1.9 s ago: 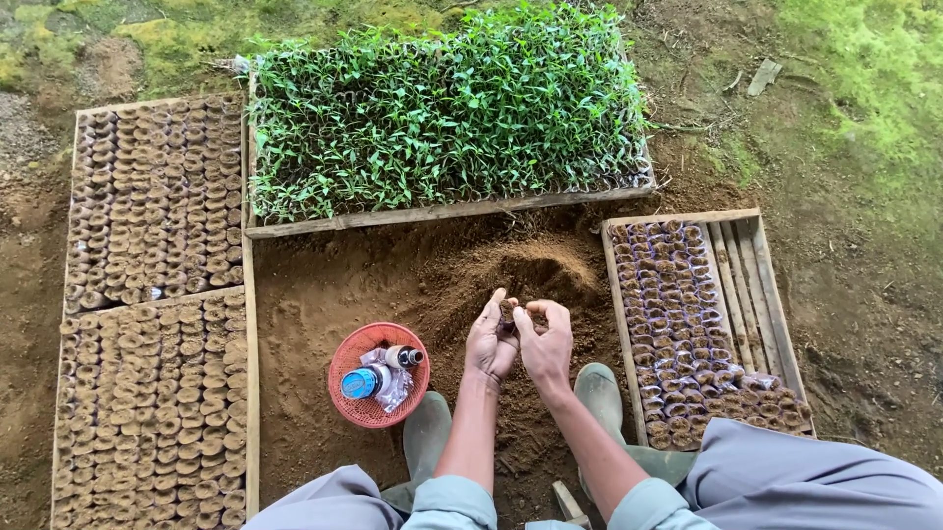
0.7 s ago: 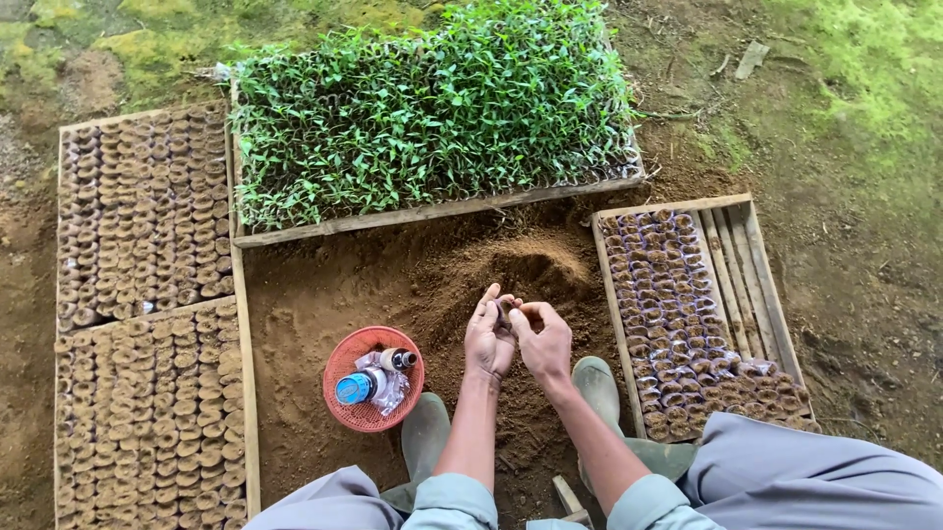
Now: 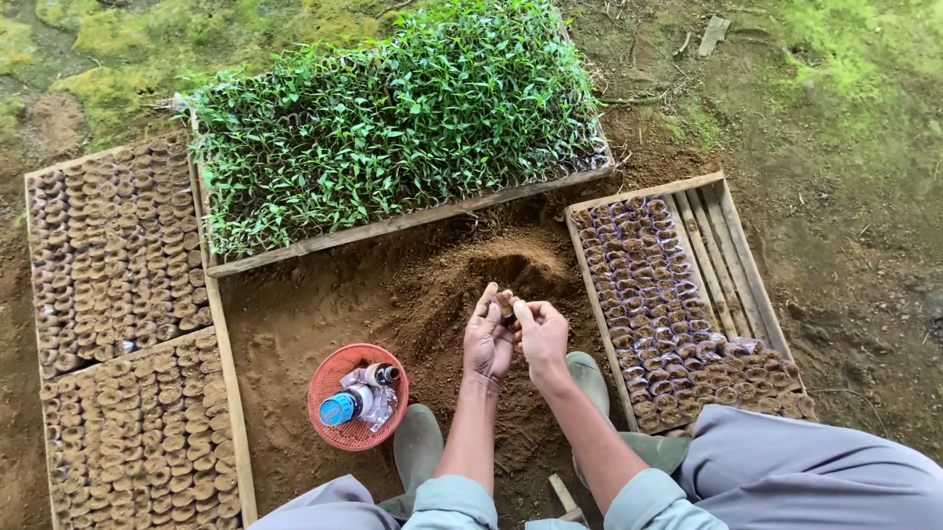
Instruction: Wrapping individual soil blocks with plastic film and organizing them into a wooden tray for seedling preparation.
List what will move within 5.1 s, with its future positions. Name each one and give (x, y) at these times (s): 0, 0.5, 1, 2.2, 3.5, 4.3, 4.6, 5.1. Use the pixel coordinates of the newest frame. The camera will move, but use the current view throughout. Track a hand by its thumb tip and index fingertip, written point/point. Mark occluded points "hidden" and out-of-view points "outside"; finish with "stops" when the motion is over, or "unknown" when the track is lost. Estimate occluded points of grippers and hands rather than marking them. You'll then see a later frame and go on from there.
small plastic soil sleeve: (505, 305) (509, 307) (510, 309) (559, 307) (533, 354) (679, 291) (669, 300) (705, 324)
left hand: (491, 305)/(490, 286) (493, 305)/(495, 285) (490, 301)/(498, 283) (547, 294)/(551, 282) (536, 332)/(529, 312) (653, 266)/(652, 250) (650, 284)/(650, 274) (663, 313)/(674, 308)
right hand: (517, 303)/(516, 311) (501, 302)/(517, 295) (525, 303)/(534, 300) (570, 304)/(565, 301) (551, 354)/(534, 358) (726, 303)/(714, 305) (706, 304)/(700, 299) (715, 327)/(709, 321)

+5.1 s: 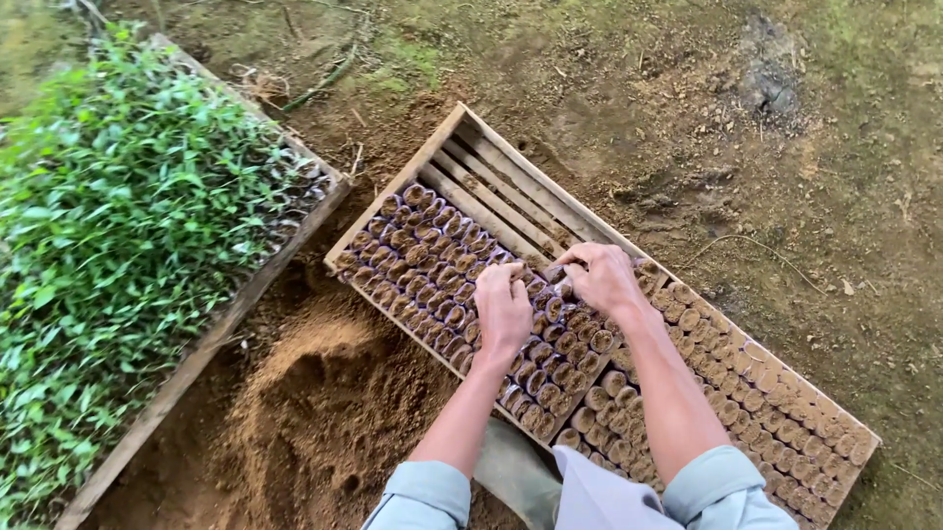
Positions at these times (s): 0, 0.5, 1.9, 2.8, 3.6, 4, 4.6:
left hand: (516, 284)/(525, 268) (527, 301)/(548, 274) (533, 320)/(550, 284) (536, 326)/(552, 289) (534, 319)/(541, 288) (406, 426)/(397, 402) outside/(318, 524)
right hand: (566, 272)/(558, 269) (562, 279)/(554, 277) (578, 284)/(540, 285) (574, 280)/(548, 283) (564, 274)/(544, 265) (452, 303)/(451, 300) (217, 493)/(214, 504)

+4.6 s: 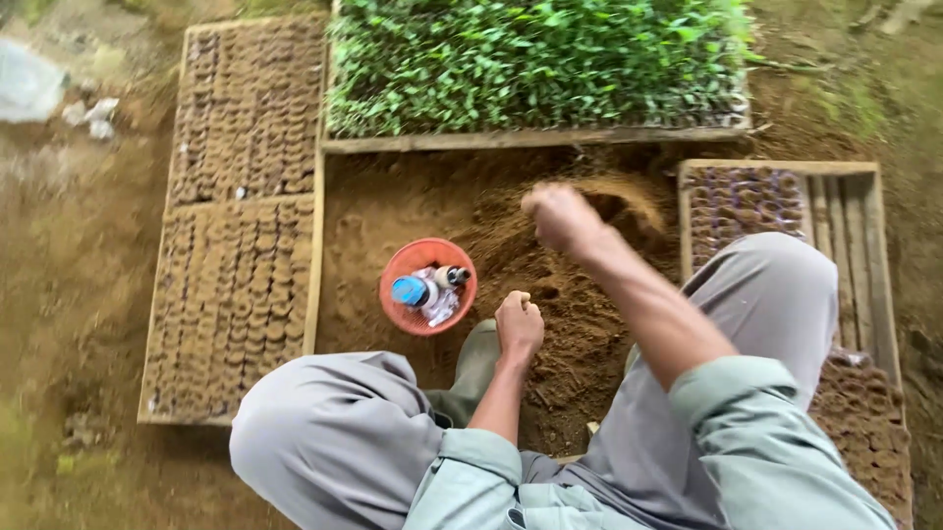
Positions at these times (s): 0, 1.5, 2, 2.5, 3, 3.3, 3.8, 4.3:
small plastic soil sleeve: hidden (437, 267) (519, 271) (570, 290) (585, 289) (587, 293) (589, 300) (577, 302)
left hand: (528, 309)/(528, 298) (502, 299)/(509, 303) (476, 273)/(508, 283) (560, 286)/(560, 290) (578, 291)/(582, 297) (577, 294)/(581, 300) (584, 308)/(580, 307) (572, 309)/(573, 310)
right hand: (538, 216)/(524, 220) (446, 296)/(439, 303) (534, 270)/(529, 272) (596, 295)/(590, 296) (598, 300)/(593, 296) (595, 305)/(593, 303) (592, 314)/(595, 310) (578, 318)/(582, 316)

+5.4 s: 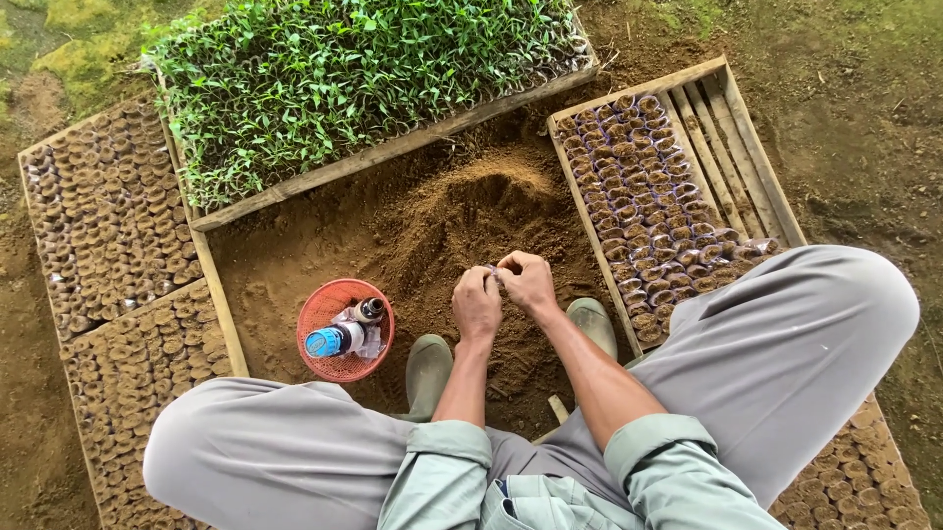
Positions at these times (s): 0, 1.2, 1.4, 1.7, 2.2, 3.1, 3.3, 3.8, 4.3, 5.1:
small plastic soil sleeve: (491, 274) (471, 269) (471, 270) (467, 270) (467, 261) (469, 257) (472, 256) (475, 257) (475, 254) (468, 263)
left hand: (489, 280)/(494, 278) (468, 274)/(469, 272) (465, 274)/(466, 272) (463, 274)/(463, 272) (463, 263)/(467, 267) (475, 262)/(480, 266) (476, 261)/(481, 265) (471, 264)/(478, 266) (469, 262)/(474, 262) (458, 261)/(461, 252)
right hand: (499, 274)/(496, 272) (485, 263)/(488, 257) (495, 241)/(514, 221) (479, 260)/(475, 241) (491, 249)/(486, 247) (486, 263)/(475, 255) (486, 259)/(474, 251) (491, 261)/(489, 257) (484, 251)/(481, 251) (481, 275)/(475, 274)

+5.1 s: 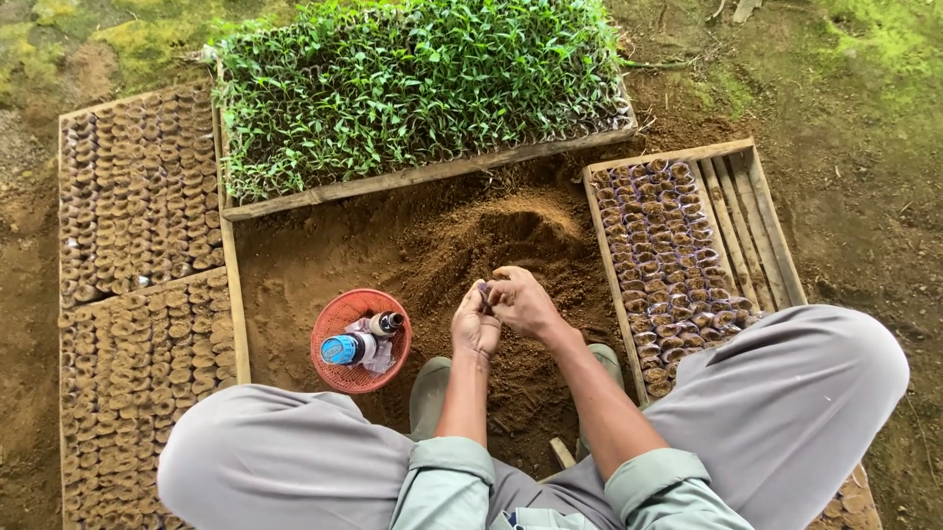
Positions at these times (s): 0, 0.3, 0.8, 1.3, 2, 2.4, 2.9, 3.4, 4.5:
small plastic soil sleeve: (485, 293) (472, 305) (462, 296) (467, 290) (473, 287) (478, 287) stops
left hand: (473, 289)/(477, 281) (452, 296)/(460, 286) (441, 295)/(449, 280) (448, 284)/(452, 274) (454, 278)/(457, 269) (456, 279)/(460, 270) (466, 284)/(470, 275) (482, 278)/(487, 275) (468, 279)/(469, 271)
right hand: (499, 308)/(493, 306) (510, 283)/(513, 282) (485, 289)/(488, 285) (488, 267)/(485, 268) (484, 279)/(481, 276) (481, 280)/(479, 275) (498, 286)/(482, 280) (492, 290)/(490, 286) (494, 279)/(499, 274)

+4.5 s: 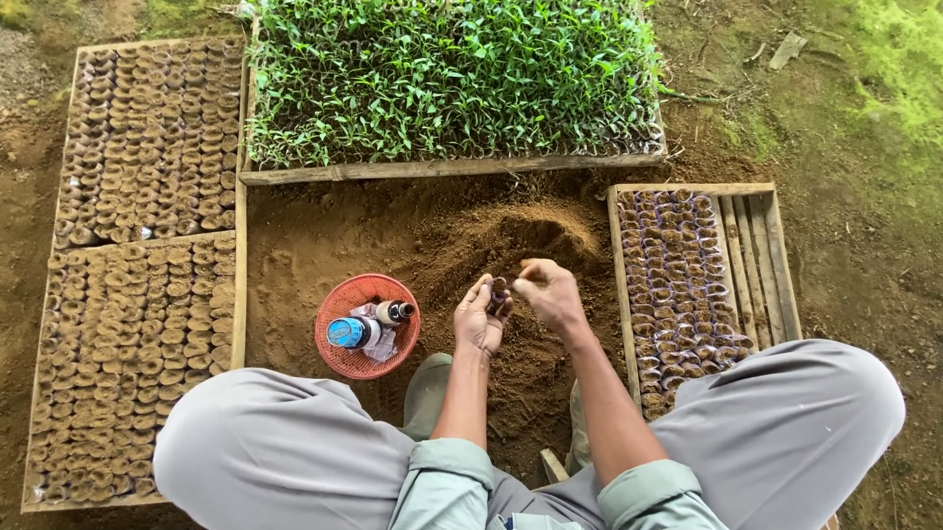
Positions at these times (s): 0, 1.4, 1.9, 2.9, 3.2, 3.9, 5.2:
left hand: (483, 284)/(485, 276) (468, 277)/(474, 275) (472, 275)/(476, 277) (480, 277)/(489, 271) (492, 277)/(498, 265) (490, 279)/(493, 260) (494, 275)/(501, 263)

